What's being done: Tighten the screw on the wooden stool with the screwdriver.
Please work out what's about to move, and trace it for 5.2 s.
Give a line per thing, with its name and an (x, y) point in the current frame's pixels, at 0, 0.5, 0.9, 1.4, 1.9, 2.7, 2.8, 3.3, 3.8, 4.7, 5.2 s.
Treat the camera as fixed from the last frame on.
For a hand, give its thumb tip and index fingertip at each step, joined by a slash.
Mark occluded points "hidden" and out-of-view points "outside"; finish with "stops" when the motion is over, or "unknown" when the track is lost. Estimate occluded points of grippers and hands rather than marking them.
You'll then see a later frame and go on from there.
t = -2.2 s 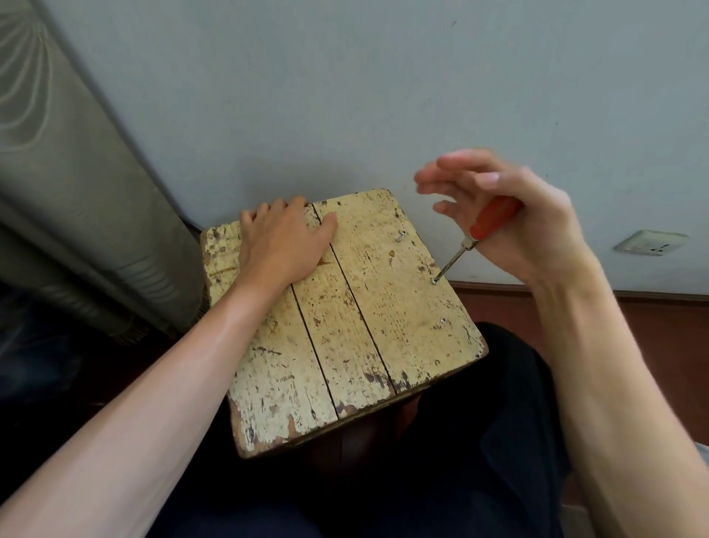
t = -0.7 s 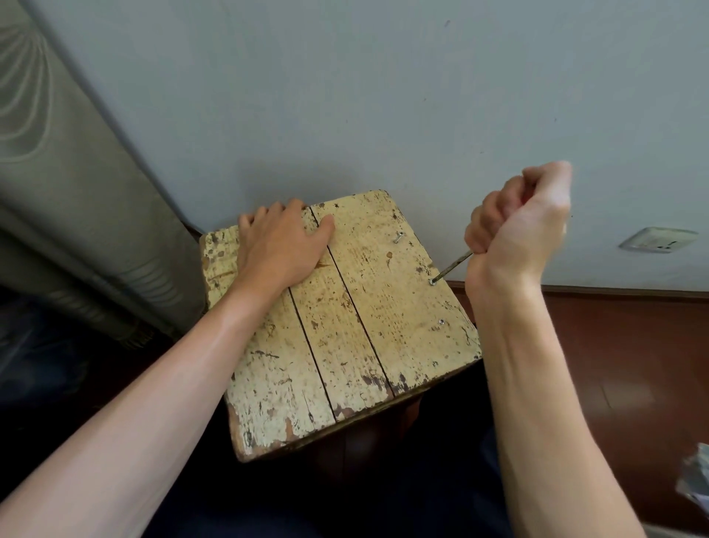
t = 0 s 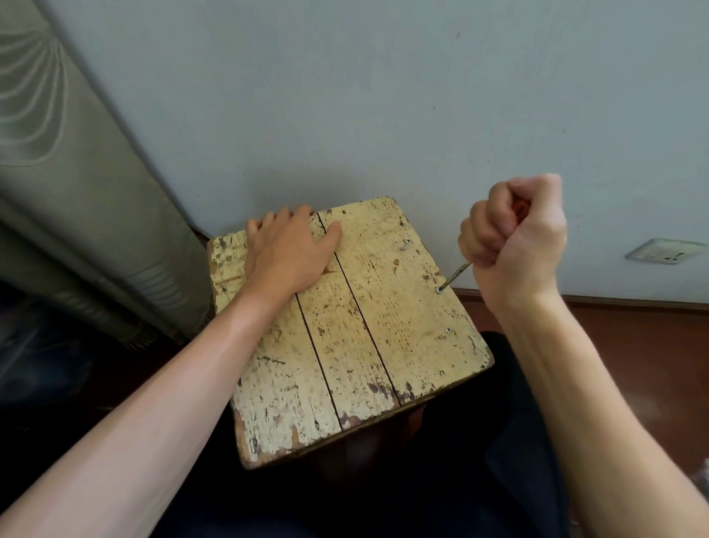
red-handled screwdriver: (464, 267) (470, 249) (460, 264) (476, 243) (467, 267) (468, 271) (468, 277) (487, 250) (497, 239) (474, 202) (455, 195)
right hand: (509, 191)/(520, 232) (467, 197)/(444, 214) (482, 186)/(509, 221) (479, 181)/(446, 172) (515, 193)/(530, 230) (511, 191)/(527, 231) (529, 199)/(533, 238) (504, 195)/(509, 194) (518, 195)/(545, 168) (503, 170)/(527, 149) (473, 170)/(488, 128)

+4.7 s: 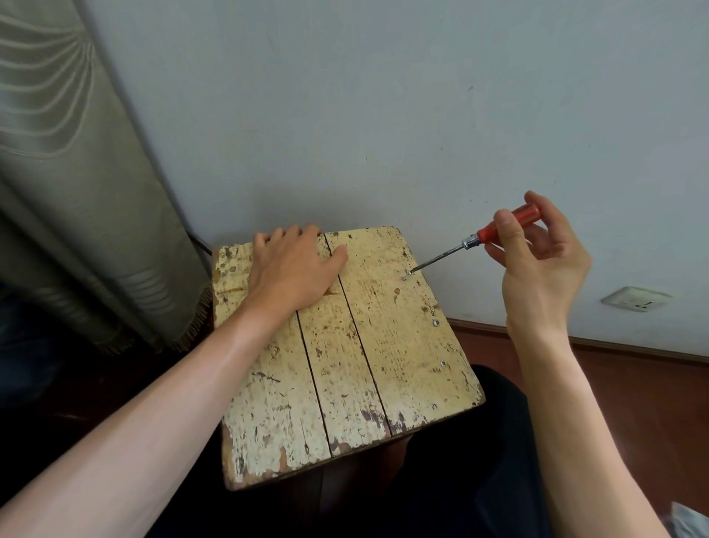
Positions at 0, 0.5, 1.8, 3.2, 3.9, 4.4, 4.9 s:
red-handled screwdriver: (477, 238) (463, 231) (460, 233) (454, 232) stops
right hand: (507, 213)/(528, 196) (482, 210)/(499, 175) (483, 216)/(496, 173) (463, 216)/(477, 177) (469, 222)/(478, 173) (471, 218)/(486, 178) (467, 225)/(482, 175)

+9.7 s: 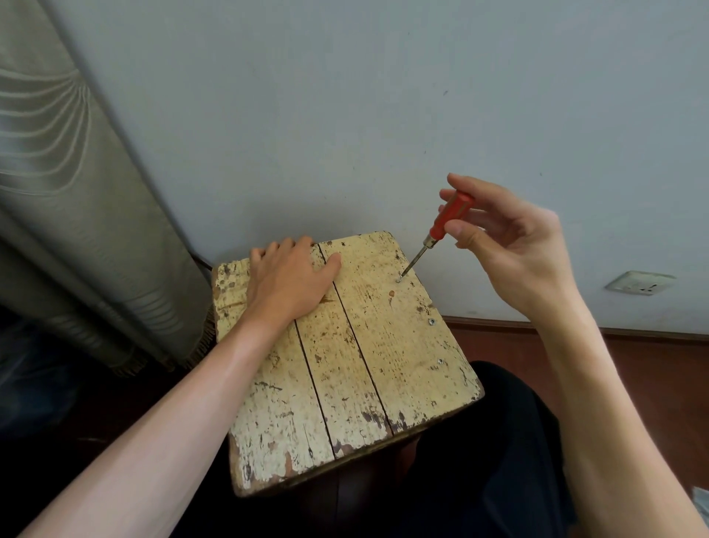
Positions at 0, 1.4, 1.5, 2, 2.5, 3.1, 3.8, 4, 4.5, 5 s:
right hand: (451, 226)/(454, 180) (443, 224)/(452, 176) (445, 226)/(451, 177) (438, 221)/(449, 177) (437, 216)/(453, 182) (438, 226)/(448, 183) (445, 224)/(454, 179) (443, 223)/(456, 191) (450, 230)/(449, 195) (447, 229)/(447, 182)

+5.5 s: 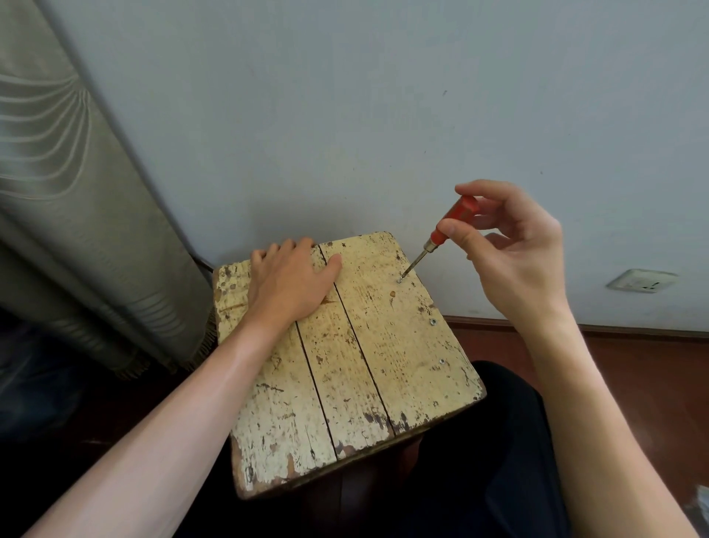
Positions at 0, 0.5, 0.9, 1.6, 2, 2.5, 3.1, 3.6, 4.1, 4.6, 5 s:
right hand: (441, 224)/(459, 191) (442, 230)/(453, 191) (448, 229)/(445, 185) (446, 231)/(444, 185) (435, 229)/(447, 191) (448, 235)/(442, 189) (445, 229)/(452, 188) (440, 234)/(447, 197) (453, 235)/(451, 190) (431, 234)/(446, 194) (446, 240)/(446, 201)

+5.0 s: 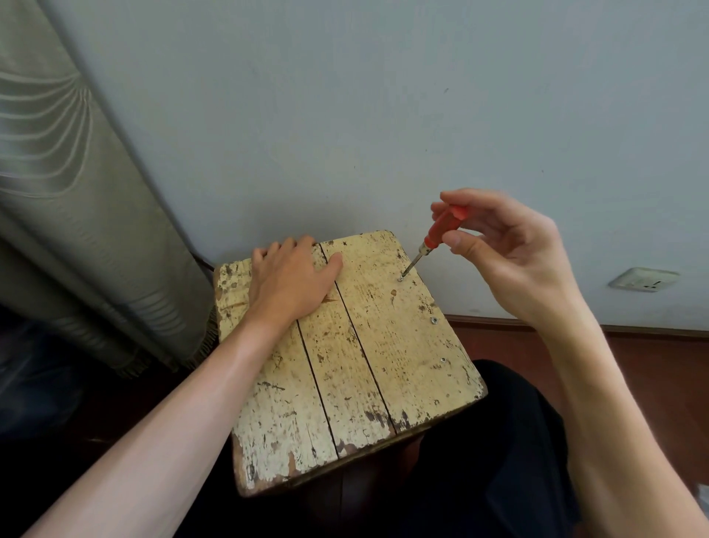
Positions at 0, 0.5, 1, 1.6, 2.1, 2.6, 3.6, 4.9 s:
right hand: (448, 239)/(447, 200) (445, 227)/(462, 188) (448, 234)/(452, 190) (457, 231)/(462, 196) (438, 218)/(459, 191) (455, 232)/(465, 198) (440, 221)/(453, 186) (440, 227)/(461, 191)

